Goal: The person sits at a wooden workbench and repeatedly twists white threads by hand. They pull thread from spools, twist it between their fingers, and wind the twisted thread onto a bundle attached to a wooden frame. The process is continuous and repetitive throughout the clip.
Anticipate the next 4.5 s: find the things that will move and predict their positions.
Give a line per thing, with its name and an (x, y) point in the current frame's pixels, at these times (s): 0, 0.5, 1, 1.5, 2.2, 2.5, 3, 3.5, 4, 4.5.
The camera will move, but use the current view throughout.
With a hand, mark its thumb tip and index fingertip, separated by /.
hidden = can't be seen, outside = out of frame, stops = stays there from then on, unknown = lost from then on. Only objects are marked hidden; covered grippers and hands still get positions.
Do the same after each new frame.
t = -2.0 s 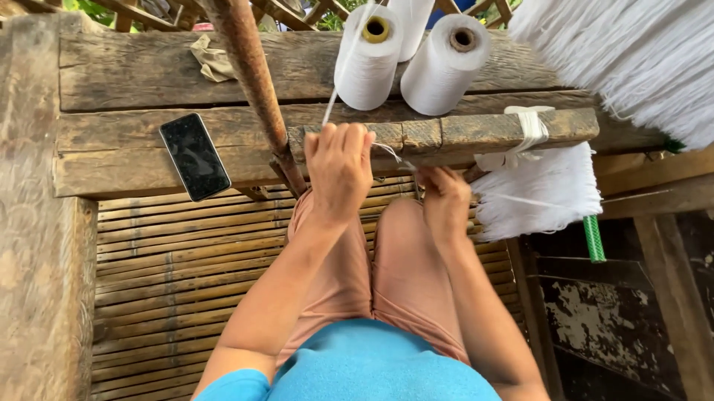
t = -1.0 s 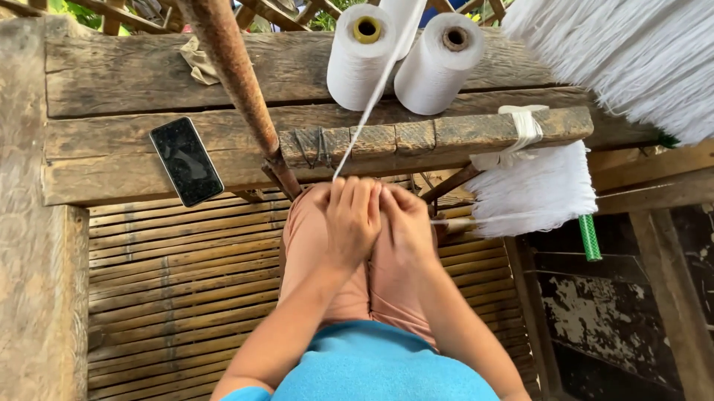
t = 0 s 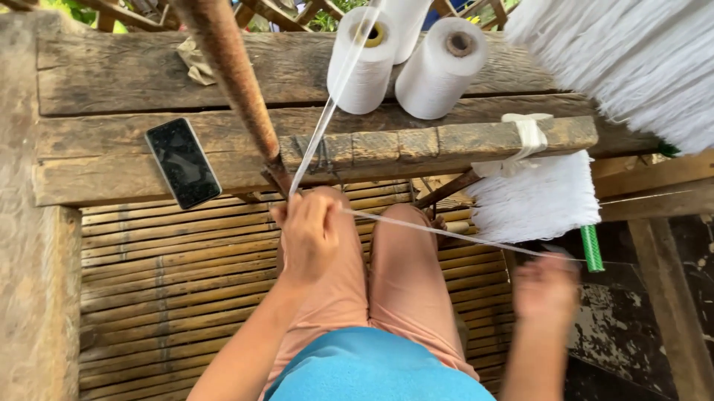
white thread strand: (346, 211) (376, 151) (344, 186) (363, 151) (325, 181) (373, 140) (325, 185) (332, 134) (331, 157) (344, 171)
left hand: (336, 204)/(331, 215) (374, 137)/(361, 152) (390, 205)/(383, 212) (358, 138)/(350, 149) (314, 173)/(308, 180) (370, 125)/(358, 137) (314, 173)/(313, 185) (384, 151)/(374, 160) (323, 148)/(317, 152) (389, 186)/(379, 193)
right hand: (545, 257)/(553, 263) (426, 175)/(417, 177) (394, 207)/(390, 205) (651, 197)/(591, 184) (670, 248)/(654, 258) (427, 165)/(418, 170) (590, 264)/(587, 252) (396, 171)/(394, 168) (704, 209)/(703, 209) (387, 182)/(382, 182)

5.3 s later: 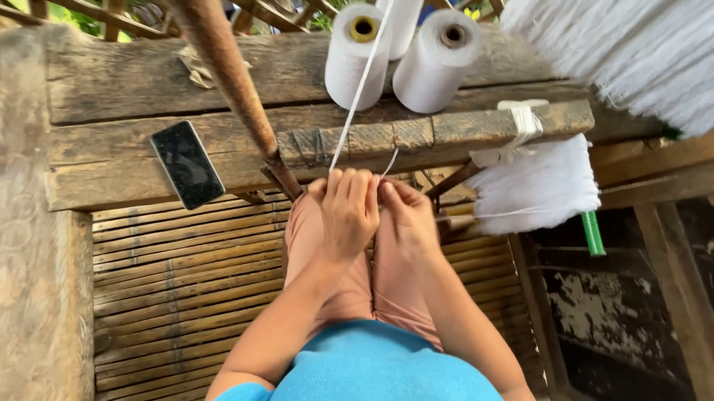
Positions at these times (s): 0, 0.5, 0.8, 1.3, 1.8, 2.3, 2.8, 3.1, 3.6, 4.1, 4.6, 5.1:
white thread strand: (334, 166) (351, 149) (321, 142) (272, 165) (354, 190) (366, 141) (367, 133) (335, 184) (369, 137) (354, 207) (369, 137) (319, 173)
left hand: (377, 179)/(371, 188) (347, 138)/(340, 146) (371, 154)/(363, 167) (344, 167)/(342, 178) (396, 212)/(387, 223) (362, 124)/(351, 142) (361, 126)/(354, 139) (373, 203)/(368, 212) (365, 123)/(354, 138) (346, 195)/(341, 206) (363, 126)/(353, 140) (303, 164)/(304, 174)
right hand: (383, 184)/(376, 176) (692, 233)/(625, 194) (398, 170)/(395, 170) (474, 228)/(471, 227) (418, 215)/(412, 215) (575, 220)/(484, 166) (390, 183)/(385, 183) (405, 207)/(404, 207) (473, 166)/(454, 158) (471, 232)/(477, 232) (420, 168)/(411, 170) (672, 251)/(659, 254)

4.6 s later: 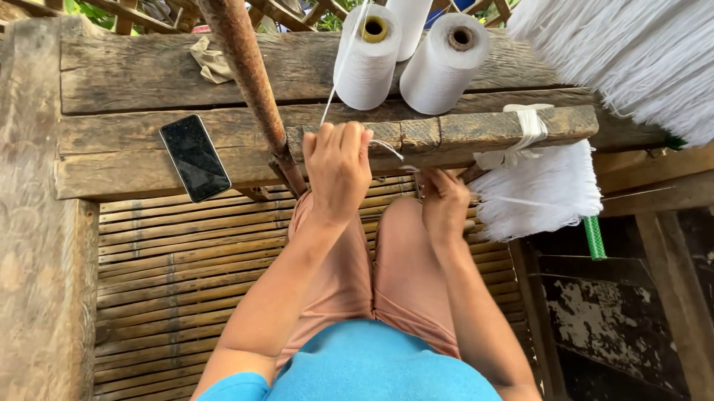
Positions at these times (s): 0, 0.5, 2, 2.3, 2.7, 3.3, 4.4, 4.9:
white thread strand: (375, 143) (324, 176) (343, 184) (340, 161) (339, 150) (362, 135) (333, 129) (344, 155)
left hand: (370, 131)/(360, 145) (311, 166)/(311, 176) (383, 203)/(375, 211) (330, 152)/(326, 162) (386, 162)/(377, 175) (355, 122)/(350, 133) (379, 143)/(369, 157) (336, 147)/(331, 153)
right hand: (423, 174)/(415, 176) (669, 264)/(656, 266) (408, 208)/(405, 209) (703, 217)/(687, 224) (394, 180)/(390, 175) (587, 170)/(568, 178) (410, 176)/(408, 174) (705, 213)/(700, 217)

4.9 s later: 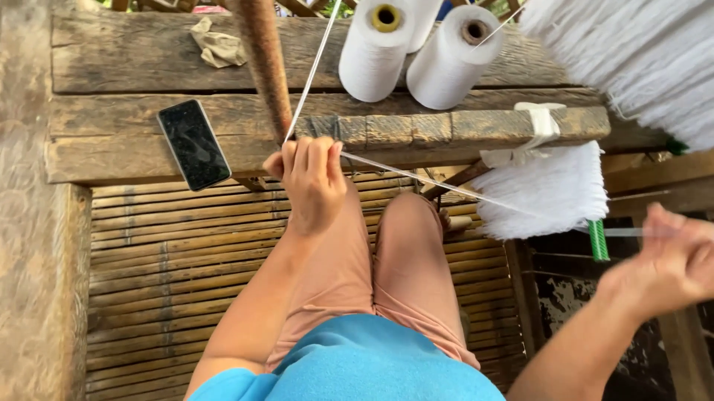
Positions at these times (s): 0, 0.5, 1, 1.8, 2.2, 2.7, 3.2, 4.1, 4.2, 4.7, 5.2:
white thread strand: (345, 155) (346, 169) (374, 130) (364, 139) (343, 164) (380, 131) (362, 190) (289, 161) (268, 141) (353, 174) (376, 138)
left hand: (338, 147)/(332, 153) (389, 184)/(380, 191) (370, 116)/(359, 131) (357, 126)/(349, 136) (387, 179)/(380, 189) (373, 117)/(364, 131) (357, 179)/(352, 192) (331, 174)/(329, 184) (331, 154)/(328, 165) (401, 192)/(393, 205) (368, 125)/(360, 137)
right hand: (699, 224)/(694, 228) (391, 187)/(389, 181) (547, 171)/(508, 162) (684, 235)/(617, 192) (381, 180)/(377, 181) (649, 235)/(546, 176) (453, 218)/(459, 216) (481, 225)/(478, 223) (547, 240)/(544, 239) (405, 193)/(399, 190) (664, 179)/(643, 181)

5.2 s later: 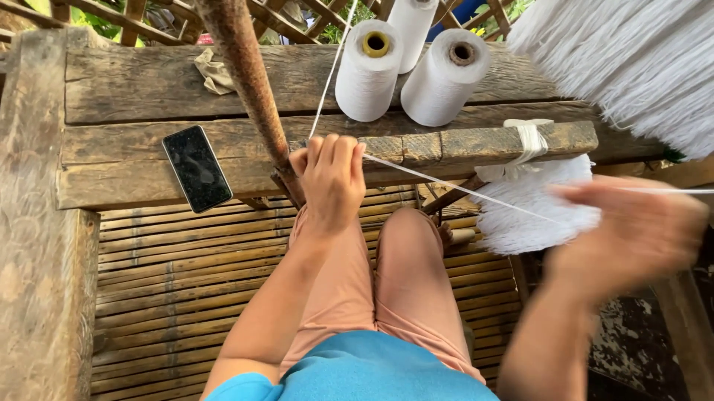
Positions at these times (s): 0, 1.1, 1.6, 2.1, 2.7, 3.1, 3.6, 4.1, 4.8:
white thread strand: (368, 156) (358, 191) (383, 139) (369, 211) (337, 138) (326, 185) (346, 157) (358, 147) (335, 177)
left hand: (360, 144)/(355, 155) (403, 212)/(394, 221) (383, 126)/(369, 139) (363, 203)/(355, 213) (387, 153)/(374, 164) (314, 176)/(313, 183) (393, 170)/(382, 178) (352, 136)/(345, 144) (324, 169)/(322, 177)
right hand: (643, 190)/(623, 193) (428, 219)/(427, 216) (530, 161)/(499, 169) (452, 232)/(453, 231) (406, 177)/(401, 175) (640, 270)/(626, 259) (392, 184)/(385, 176) (710, 200)/(665, 205) (616, 271)/(626, 272)

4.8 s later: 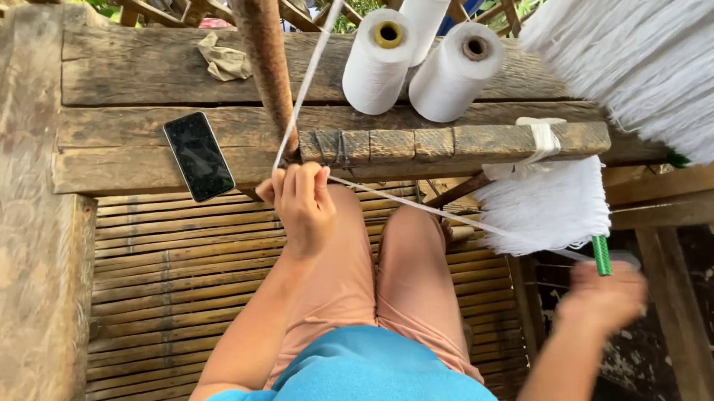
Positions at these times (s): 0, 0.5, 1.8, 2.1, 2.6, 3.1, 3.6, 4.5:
white thread strand: (332, 178) (343, 156) (340, 175) (379, 143) (329, 156) (412, 203) (371, 201) (410, 217)
left hand: (323, 172)/(320, 179) (392, 171)/(381, 181) (330, 168)/(326, 175) (377, 130)/(365, 143) (392, 185)/(384, 171) (410, 198)/(407, 207) (362, 197)/(357, 202) (412, 216)/(406, 220)
right hand: (609, 271)/(619, 273) (398, 186)/(392, 180) (692, 258)/(667, 264) (423, 172)/(421, 174) (424, 194)/(416, 196) (448, 214)/(442, 197) (622, 239)/(618, 233) (426, 220)/(420, 212)

